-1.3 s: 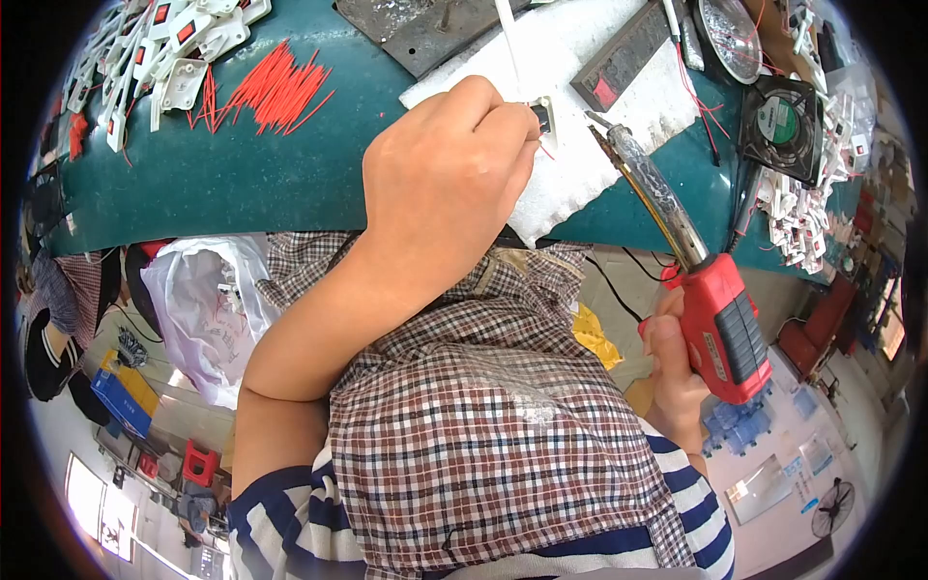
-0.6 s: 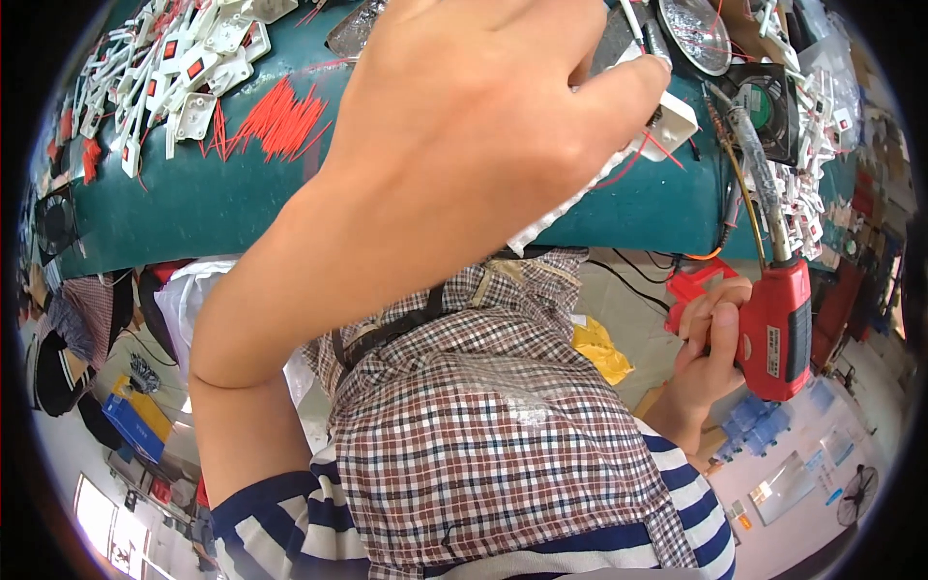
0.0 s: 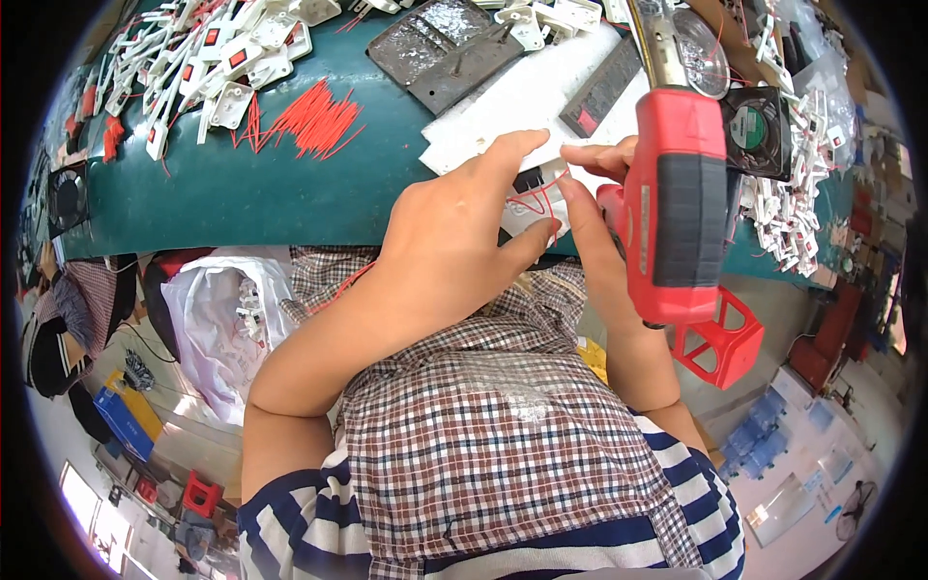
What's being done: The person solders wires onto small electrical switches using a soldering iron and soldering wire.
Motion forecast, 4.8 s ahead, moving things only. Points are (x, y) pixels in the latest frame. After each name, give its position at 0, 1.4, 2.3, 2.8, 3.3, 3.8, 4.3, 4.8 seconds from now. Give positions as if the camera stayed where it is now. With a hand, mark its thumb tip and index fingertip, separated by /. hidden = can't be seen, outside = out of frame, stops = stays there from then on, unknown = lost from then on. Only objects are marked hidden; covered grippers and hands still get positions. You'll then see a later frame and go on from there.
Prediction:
red soldering gun: (676, 181) (665, 318) (627, 303) (641, 310) (630, 300) (663, 246) (637, 177) (590, 156)
white switch housing with stem and wires: (534, 174) (464, 162) (474, 159) (475, 157) (477, 156) (473, 154) (473, 159) (447, 147)
white plastic cover plate: (476, 145) (495, 169) (492, 176) (492, 173) (489, 175) (496, 167) (497, 167) (486, 156)
left hand: (541, 227)/(536, 138) (481, 168)/(462, 140) (477, 164)/(461, 134) (480, 163)/(464, 133) (482, 159)/(464, 133) (483, 163)/(460, 134) (479, 172)/(459, 132) (479, 186)/(477, 172)
right hand: (566, 189)/(623, 146) (597, 336)/(611, 315) (571, 326)/(579, 308) (578, 329)/(590, 312) (573, 323)/(582, 304) (527, 262)/(553, 240) (537, 202)/(588, 164) (527, 186)/(553, 155)

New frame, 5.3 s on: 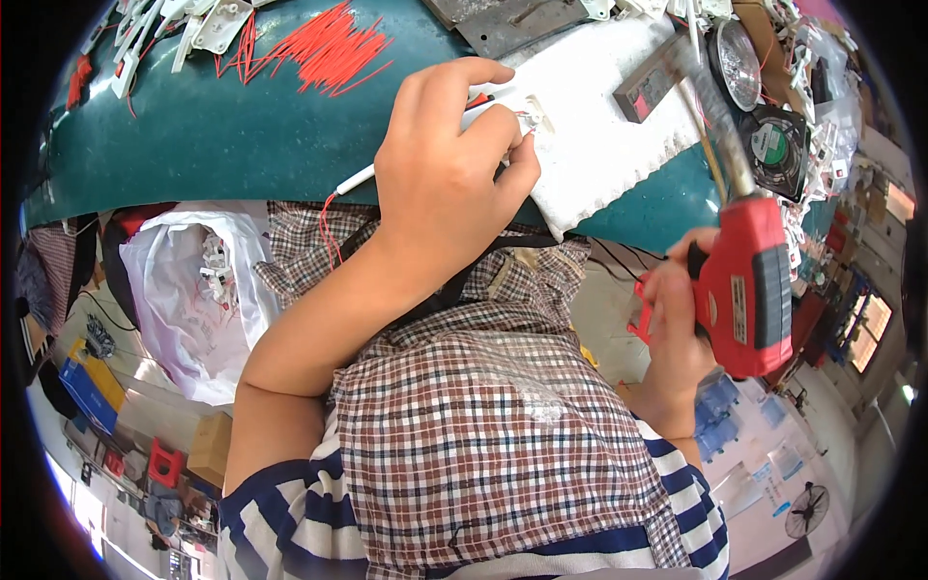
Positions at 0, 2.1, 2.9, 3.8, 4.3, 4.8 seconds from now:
red soldering gun: (747, 275) (794, 302) (699, 3) (696, 121) (694, 152) (665, 99)
white switch housing with stem and wires: (481, 110) (506, 114) (303, 131) hidden hidden hidden
white plastic cover plate: (531, 119) (542, 127) (349, 122) hidden hidden hidden
left hand: (518, 137)/(503, 146) (530, 152)/(521, 150) (340, 170)/(326, 70) outside outside (521, 125)/(530, 103)
right hand: (671, 265)/(692, 235) (729, 284)/(735, 275) (685, 41)/(729, 25) (685, 119)/(722, 102) (605, 142)/(686, 143) (597, 118)/(683, 117)

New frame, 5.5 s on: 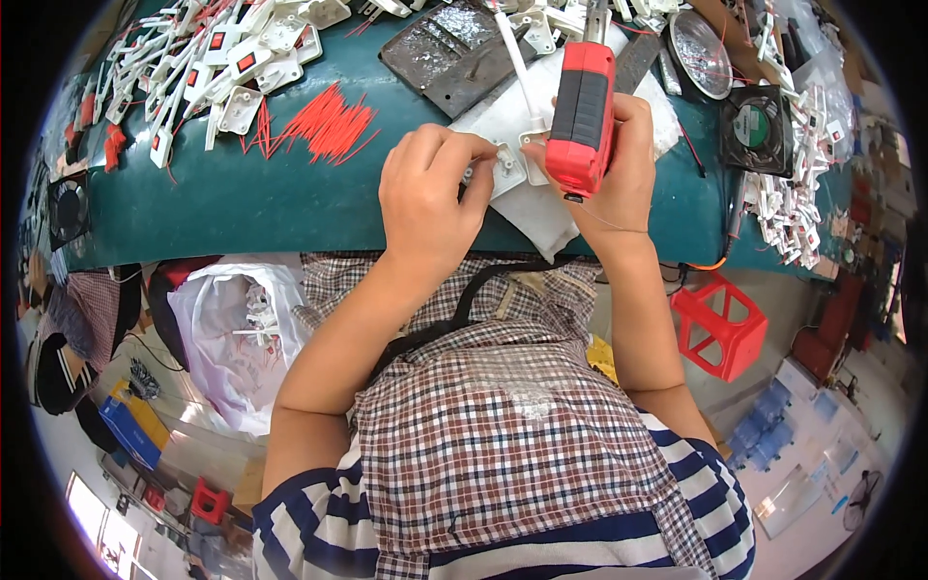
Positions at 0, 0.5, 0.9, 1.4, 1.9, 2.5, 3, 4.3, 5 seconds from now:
red soldering gun: (581, 110) (645, 161) (567, 131) (567, 134) (634, 171) (634, 180) (733, 244) (711, 295) (718, 300)
white switch housing with stem and wires: (538, 155) (541, 155) (524, 141) (528, 139) (548, 147) stops
left hand: (488, 165)/(481, 157) (500, 192)/(478, 158) (508, 156)/(531, 122) (514, 156)/(535, 119) (531, 168)/(548, 155) (538, 169)/(530, 162) (530, 164)/(524, 160) stops
right hand: (544, 140)/(597, 105) (579, 169)/(634, 141) (540, 152)/(597, 118) (539, 156)/(591, 123) (561, 185)/(610, 157) (566, 185)/(596, 165) (662, 262)/(686, 214) (649, 310)/(661, 287) (661, 308)/(671, 295)

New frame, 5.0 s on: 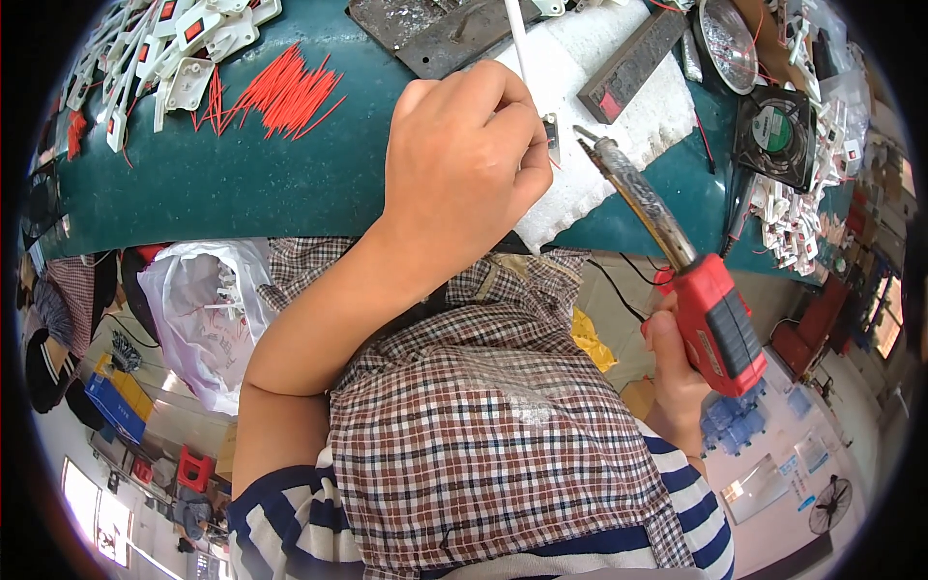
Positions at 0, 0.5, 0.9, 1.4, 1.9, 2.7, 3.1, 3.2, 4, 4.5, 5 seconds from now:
red soldering gun: (715, 315) (723, 313) (723, 314) (715, 319) (692, 312) (697, 313) (689, 309) (700, 314) (758, 326) (789, 315) (695, 211)
white switch housing with stem and wires: (550, 136) (546, 136) (541, 140) (541, 140) (541, 140) (541, 140) (541, 140) (541, 140) (570, 150) (617, 146) (555, 174)
short red wire: hidden hidden hidden (527, 144) (547, 149) (547, 152) (547, 152) (549, 155) (537, 160) (617, 185) (572, 209)
left hand: (526, 143)/(527, 140) (527, 144)/(527, 139) (335, 117)/(316, 105) (495, 143)/(486, 136) (521, 150)/(522, 148) (521, 151)/(522, 150) (519, 153)/(521, 150) (519, 153)/(523, 150) (565, 99)/(592, 81) (558, 190)/(593, 120) (560, 227)/(551, 139)
right hand: (654, 314)/(666, 301) (666, 309)/(671, 313) (669, 306)/(674, 307) (657, 320)/(667, 307) (635, 320)/(650, 296) (632, 321)/(649, 291) (632, 319)/(649, 293) (641, 317)/(657, 297) (702, 312)/(707, 306) (716, 265)/(737, 252) (584, 201)/(639, 152)

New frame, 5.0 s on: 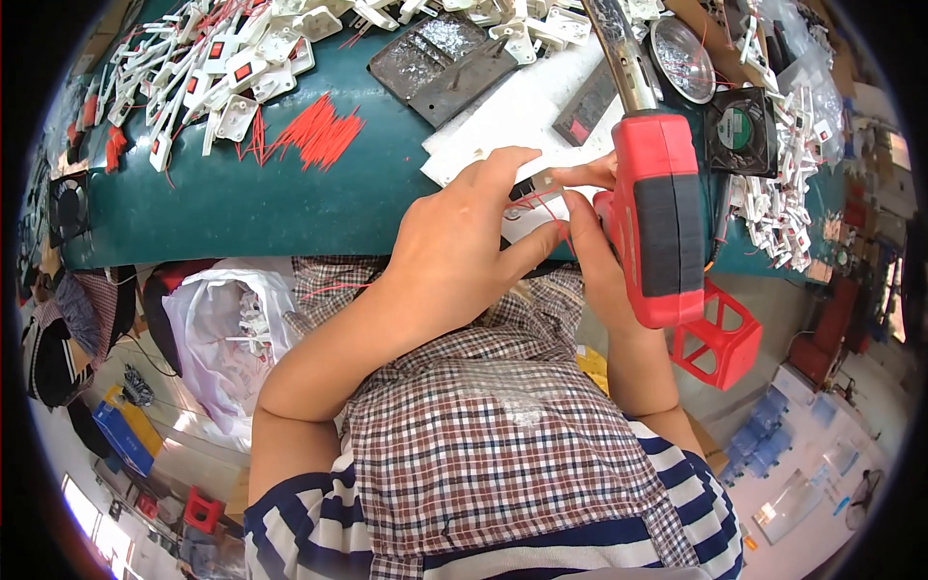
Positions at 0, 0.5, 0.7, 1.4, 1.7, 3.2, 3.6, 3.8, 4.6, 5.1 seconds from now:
red soldering gun: (655, 200) (635, 186) (613, 188) (538, 201) (612, 225) (626, 313) (624, 312) (626, 316) (632, 320) (624, 320)
white switch housing with stem and wires: (534, 186) (473, 186) (453, 206) (412, 216) (417, 182) (465, 169) (468, 171) (467, 170) stops
white plastic cover plate: (476, 154) (476, 154) (476, 154) (476, 154) (476, 154) (459, 185) stops
short red wire: (552, 215) (505, 246) (479, 276) (400, 277) (425, 246) (491, 217) (493, 215) stops
left hand: (545, 231)/(529, 160) (499, 212)/(481, 179) (483, 224)/(462, 194) (450, 219)/(433, 199) (442, 185)/(427, 170) (470, 171)/(458, 157) (472, 172)/(459, 157) stops
right hand: (562, 207)/(601, 160) (527, 214)/(561, 170) (505, 227)/(541, 184) (488, 225)/(530, 179) (533, 238)/(569, 207) (566, 334)/(578, 316) (567, 332)/(577, 315) (569, 334)/(580, 318) stops

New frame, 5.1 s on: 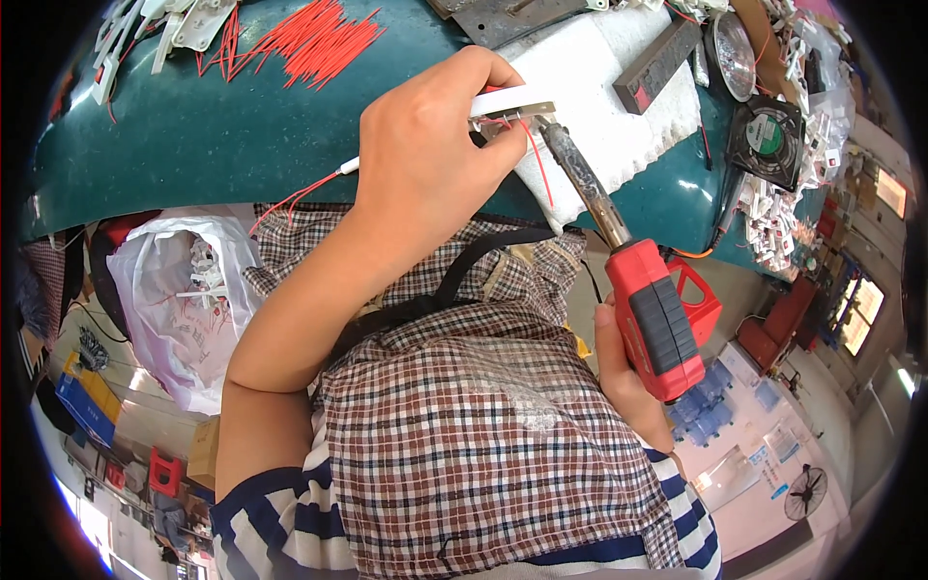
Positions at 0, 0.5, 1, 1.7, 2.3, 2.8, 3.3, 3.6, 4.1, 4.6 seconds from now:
red soldering gun: (651, 306) (654, 302) (670, 311) (658, 304) (675, 311) (705, 285) (710, 218) (681, 171) (719, 208) (711, 304)
white switch housing with stem and wires: (509, 101) (509, 96) (507, 94) (508, 104) (512, 106) (511, 106) (506, 104) (486, 83) (483, 110) (491, 114)
white plastic cover plate: (529, 133) (530, 131) (536, 127) (535, 127) (539, 129) (540, 128) (532, 125) (534, 115) (535, 118) (539, 122)
short red wire: (539, 164) (539, 155) (538, 152) (537, 165) (538, 169) (538, 170) (547, 145) (545, 142) (528, 133) (535, 134)
left hand: (519, 121)/(504, 91) (518, 119)/(501, 87) (517, 119)/(500, 86) (519, 119)/(506, 93) (517, 115)/(507, 93) (517, 114)/(505, 93) (517, 127)/(513, 94) (507, 129)/(522, 108) (517, 140)/(508, 137) (520, 141)/(513, 140)
right hand: (589, 313)/(611, 298) (591, 313)/(606, 296) (598, 319)/(615, 301) (593, 314)/(608, 295) (597, 317)/(612, 305) (579, 288)/(635, 240) (567, 200)/(634, 154) (569, 168)/(606, 133) (620, 197)/(658, 167) (648, 311)/(665, 285)

